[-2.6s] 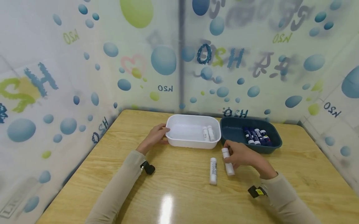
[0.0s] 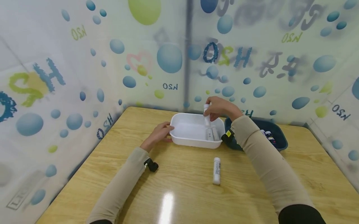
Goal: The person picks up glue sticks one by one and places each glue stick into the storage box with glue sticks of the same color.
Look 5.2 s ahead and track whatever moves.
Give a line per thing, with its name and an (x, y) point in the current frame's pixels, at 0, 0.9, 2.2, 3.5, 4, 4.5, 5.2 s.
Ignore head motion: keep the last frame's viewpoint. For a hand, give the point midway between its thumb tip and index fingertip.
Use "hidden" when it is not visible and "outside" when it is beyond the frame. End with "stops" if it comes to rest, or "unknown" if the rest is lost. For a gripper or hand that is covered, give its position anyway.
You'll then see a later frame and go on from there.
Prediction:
white glue stick: (207, 116) (204, 129) (205, 135) stops
right hand: (202, 111) (199, 123) (201, 131) (203, 125) (209, 142) (212, 157) (212, 161)

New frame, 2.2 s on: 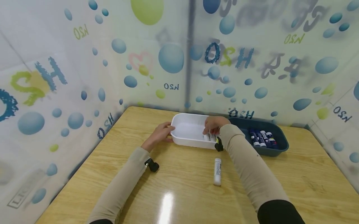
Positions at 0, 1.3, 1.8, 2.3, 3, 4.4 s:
right hand: (201, 132) (205, 126) (210, 142) (213, 157) (213, 162) (212, 168)

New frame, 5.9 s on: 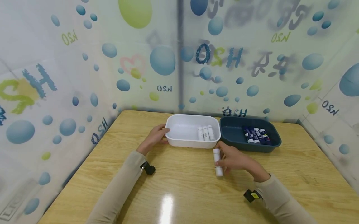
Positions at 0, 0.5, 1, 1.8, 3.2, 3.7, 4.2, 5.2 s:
white glue stick: (218, 162) (219, 160) (218, 157) (210, 142) (193, 117) (194, 127) (196, 131) (196, 134)
right hand: (211, 158) (212, 155) (211, 152) (205, 136) (188, 115) (189, 122) (191, 125) (191, 130)

